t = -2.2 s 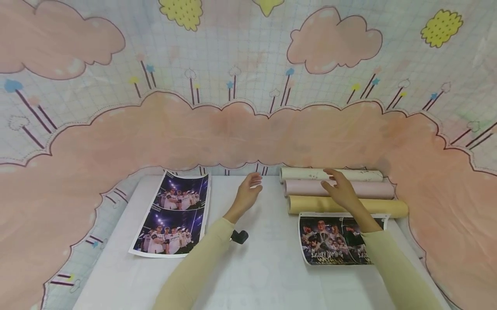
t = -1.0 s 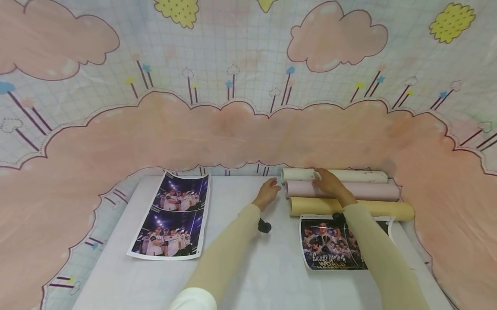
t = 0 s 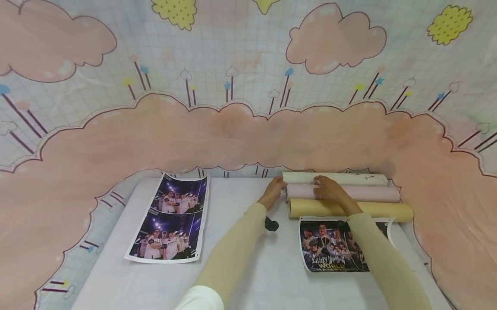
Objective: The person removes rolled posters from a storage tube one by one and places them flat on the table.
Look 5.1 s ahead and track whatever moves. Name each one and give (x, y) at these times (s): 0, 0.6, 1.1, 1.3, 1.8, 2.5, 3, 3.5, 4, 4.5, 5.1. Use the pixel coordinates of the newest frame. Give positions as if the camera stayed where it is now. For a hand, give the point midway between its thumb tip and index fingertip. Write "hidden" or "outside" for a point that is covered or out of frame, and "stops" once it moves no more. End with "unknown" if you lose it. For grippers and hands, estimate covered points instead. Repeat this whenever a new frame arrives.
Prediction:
white floral storage tube: (335, 179) (336, 177) (341, 174) (342, 174) (343, 171) (343, 171) (340, 181) (331, 196) (320, 212) (312, 228) (306, 236)
left hand: (280, 179) (282, 170) (290, 163) (292, 162) (291, 161) (284, 171) (277, 185) (265, 197) (249, 213) (238, 223) (236, 226)
right hand: (309, 182) (315, 174) (324, 171) (327, 171) (327, 169) (323, 171) (317, 182) (308, 197) (295, 212) (286, 227) (281, 233)

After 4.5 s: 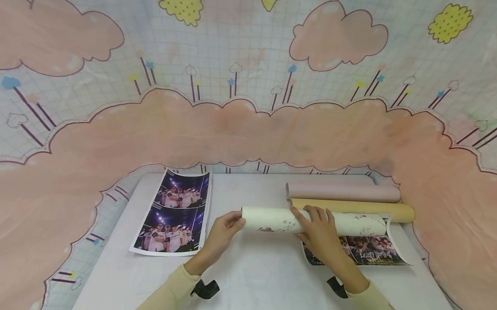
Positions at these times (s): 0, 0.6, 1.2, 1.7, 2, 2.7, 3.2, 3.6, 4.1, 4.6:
white floral storage tube: (314, 222) (307, 230) (305, 232) (304, 231) (303, 232) (309, 231) (313, 230) (318, 231) (324, 232) (329, 232)
left hand: (241, 217) (238, 220) (236, 222) (234, 219) (234, 221) (227, 219) (224, 218) (219, 216) (211, 214) (201, 211)
right hand: (287, 222) (282, 228) (273, 227) (271, 227) (270, 228) (274, 227) (278, 227) (282, 227) (287, 228) (293, 228)

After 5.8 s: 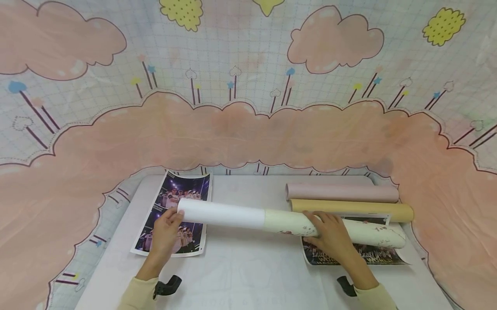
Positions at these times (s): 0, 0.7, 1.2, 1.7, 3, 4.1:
white floral storage tube: (335, 229) (343, 229) (351, 229) (357, 223) (354, 219) (352, 211)
trophy-lifting photo poster: (226, 214) (216, 208) (209, 206) (211, 207) (211, 210) (213, 212)
yellow storage tube: (351, 208) (351, 208) (351, 208) (351, 208) (346, 198) (345, 193)
pink storage tube: (342, 192) (342, 192) (342, 192) (342, 192) (338, 184) (337, 179)
left hand: (178, 208) (161, 208) (154, 210) (155, 210) stops
right hand: (299, 225) (310, 223) (317, 223) (323, 220) (323, 215) (328, 209)

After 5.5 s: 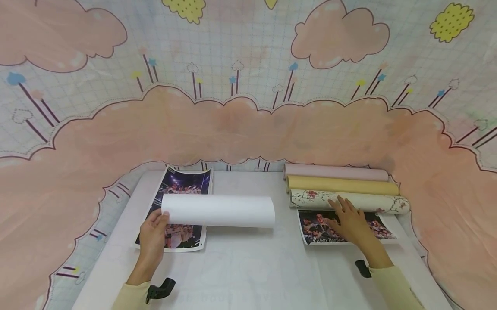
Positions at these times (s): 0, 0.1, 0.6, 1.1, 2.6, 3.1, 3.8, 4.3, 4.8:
trophy-lifting photo poster: (218, 210) (218, 211) (218, 211) (219, 213) (219, 214) (223, 198) (240, 183) (249, 199) (249, 186)
world champions poster: (344, 225) (346, 226) (346, 234) (347, 241) stops
left hand: (163, 209) (162, 210) (163, 209) (165, 211) (164, 211) (168, 199) (202, 200) (213, 211) unknown
right hand: (322, 211) (321, 218) (319, 237) (319, 243) (324, 206) (312, 191) (283, 187) (267, 200) (262, 197)

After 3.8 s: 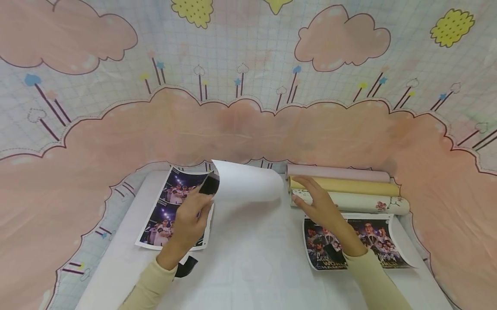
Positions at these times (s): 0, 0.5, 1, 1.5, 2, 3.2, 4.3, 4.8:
trophy-lifting photo poster: (245, 183) (253, 198) (253, 186) (237, 187) (232, 197) (256, 207) (260, 209) (256, 212)
left hand: (208, 199) (218, 209) unknown
right hand: (287, 187) (270, 200) (266, 197) (234, 217) (250, 207) (285, 198) (290, 206) (285, 206)

